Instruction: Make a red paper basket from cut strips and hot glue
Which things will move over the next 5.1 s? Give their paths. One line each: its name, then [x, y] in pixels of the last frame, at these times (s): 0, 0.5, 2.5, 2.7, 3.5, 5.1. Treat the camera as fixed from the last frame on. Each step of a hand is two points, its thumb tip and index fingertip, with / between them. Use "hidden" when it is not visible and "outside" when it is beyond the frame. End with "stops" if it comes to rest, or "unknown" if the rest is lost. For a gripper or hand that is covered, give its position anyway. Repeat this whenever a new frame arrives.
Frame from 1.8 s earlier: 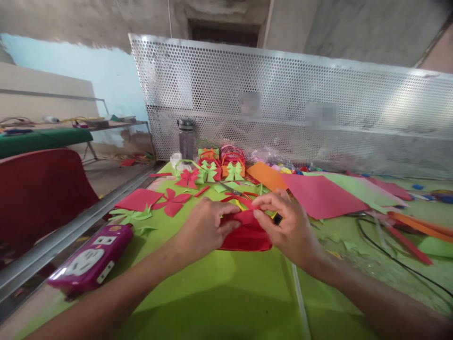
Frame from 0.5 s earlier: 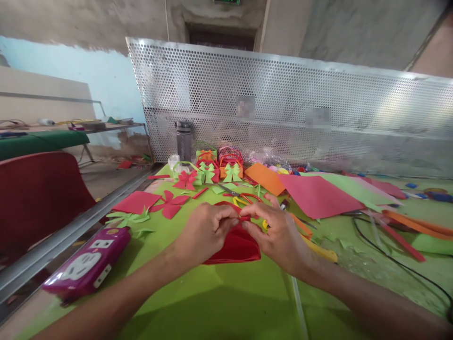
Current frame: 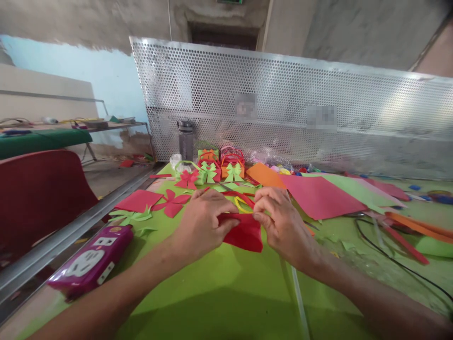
red paper basket with strip handles: [243, 232] [243, 218] [242, 228] [240, 228] [240, 234] [241, 234]
left hand: [237, 219]/[238, 221] [231, 206]/[231, 194] [227, 216]/[238, 225] [229, 219]/[236, 228] [228, 220]/[235, 233] [226, 216]/[227, 232]
right hand: [256, 209]/[258, 222] [265, 200]/[264, 208] [246, 216]/[249, 223] [247, 217]/[250, 225] [246, 216]/[245, 229] [262, 215]/[252, 223]

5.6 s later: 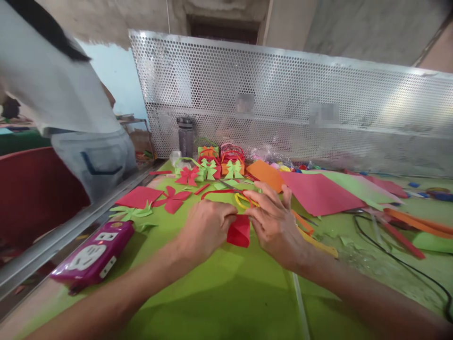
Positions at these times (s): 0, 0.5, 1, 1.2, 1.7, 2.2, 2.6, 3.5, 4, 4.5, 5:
left hand: [225, 215]/[231, 229] [228, 217]/[238, 229] [227, 220]/[232, 232] [227, 219]/[231, 229] [226, 220]/[230, 229] [237, 218]/[232, 225] [235, 224]/[235, 229] [231, 227]/[234, 230] [229, 228]/[233, 232] [233, 221]/[233, 231] [233, 225]/[235, 233]
right hand: [255, 211]/[246, 218] [254, 213]/[244, 218] [257, 214]/[247, 223] [254, 214]/[247, 221] [259, 215]/[248, 226] [255, 216]/[248, 225] [255, 220]/[245, 225] [253, 226]/[241, 224] [258, 227]/[244, 227] [252, 222]/[244, 225] [257, 227]/[244, 226]

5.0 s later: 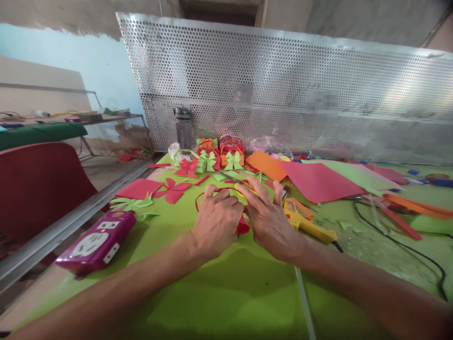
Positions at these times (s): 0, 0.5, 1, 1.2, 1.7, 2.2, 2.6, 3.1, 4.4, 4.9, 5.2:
red paper basket with strip handles: [242, 224] [242, 221] [244, 215] [242, 216] [243, 204] [243, 206] [244, 202] [243, 211] [242, 226] stops
left hand: [233, 212]/[235, 219] [235, 205]/[236, 215] [243, 199]/[243, 205] [240, 198]/[241, 209] [230, 190]/[234, 198] [231, 192]/[234, 201] [232, 180]/[226, 170] [251, 202]/[251, 203] [250, 210]/[253, 211] [251, 212]/[250, 219] [251, 211]/[249, 218]
right hand: [257, 213]/[244, 213] [254, 208]/[247, 213] [258, 202]/[253, 209] [257, 202]/[250, 209] [264, 196]/[257, 204] [253, 194]/[252, 197] [259, 187]/[254, 196] [250, 194]/[250, 205] [249, 202]/[248, 211] [248, 205]/[243, 212] [250, 206]/[245, 214]

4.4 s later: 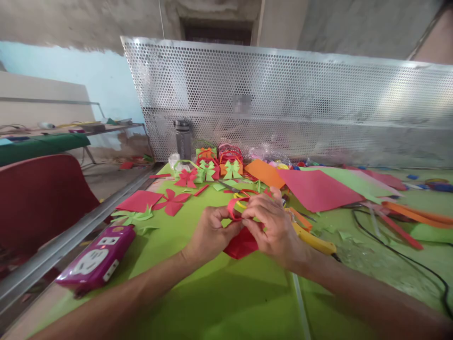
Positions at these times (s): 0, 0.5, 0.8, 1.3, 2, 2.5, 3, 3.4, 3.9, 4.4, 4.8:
red paper basket with strip handles: [241, 240] [238, 239] [239, 238] [239, 228] [243, 218] [250, 221] [233, 202] [231, 197] [235, 201] [243, 189] [226, 193]
left hand: [248, 223]/[251, 225] [249, 226]/[248, 233] [249, 225]/[247, 232] [243, 213]/[241, 215] [228, 197]/[240, 208] [241, 210]/[248, 220] [221, 188]/[225, 193] [217, 183]/[220, 188] [215, 184]/[225, 188] [222, 192]/[216, 181] [226, 193]/[233, 188]
right hand: [247, 216]/[246, 225] [246, 219]/[241, 226] [248, 219]/[244, 228] [244, 210]/[248, 217] [254, 201]/[253, 207] [256, 199]/[255, 201] [260, 195]/[260, 188] [250, 208]/[258, 180] [249, 208]/[260, 178] [251, 200]/[262, 180] [237, 219]/[246, 189]

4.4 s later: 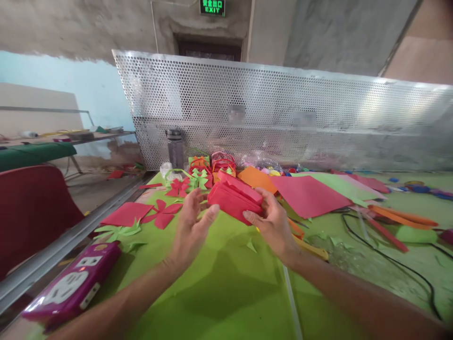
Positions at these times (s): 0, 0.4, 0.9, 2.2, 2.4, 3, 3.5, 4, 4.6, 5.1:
red paper basket with strip handles: [235, 199] [218, 204] [223, 211] [228, 220] [229, 221] [231, 221] [226, 222] stops
left hand: [213, 203]/[207, 191] [217, 204]/[225, 199] [227, 213]/[230, 212] [232, 220]/[237, 223] [233, 220]/[238, 222] [236, 227]/[241, 224] [236, 226]/[234, 227] [238, 229]/[234, 228] [238, 226]/[234, 231] [235, 228]/[236, 223]
right hand: [243, 210]/[253, 189] [229, 231]/[238, 198] [245, 213]/[240, 212] [247, 212]/[239, 210] [245, 216]/[241, 218] [249, 215]/[242, 210] [245, 222]/[240, 216] [243, 223]/[239, 219] [244, 224]/[238, 222] [247, 226]/[238, 217]

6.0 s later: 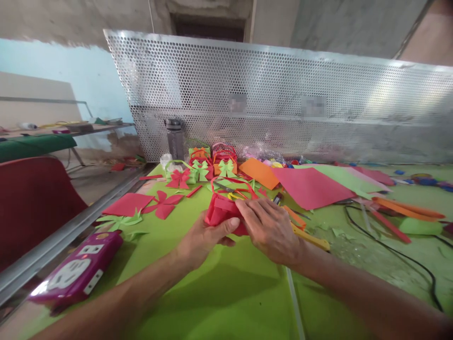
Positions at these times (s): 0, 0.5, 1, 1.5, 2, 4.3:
red paper basket with strip handles: [226, 213] [228, 217] [222, 206] [220, 197] [228, 202] [207, 210]
left hand: [240, 218]/[241, 212] [228, 202]/[237, 212] [220, 201]/[224, 203] [219, 197]/[220, 195] [225, 202]/[221, 193] [206, 190]/[214, 208]
right hand: [246, 217]/[236, 201] [245, 218]/[235, 210] [240, 223]/[237, 203] [242, 205]/[242, 189] [244, 202]/[240, 194] [233, 226]/[226, 211]

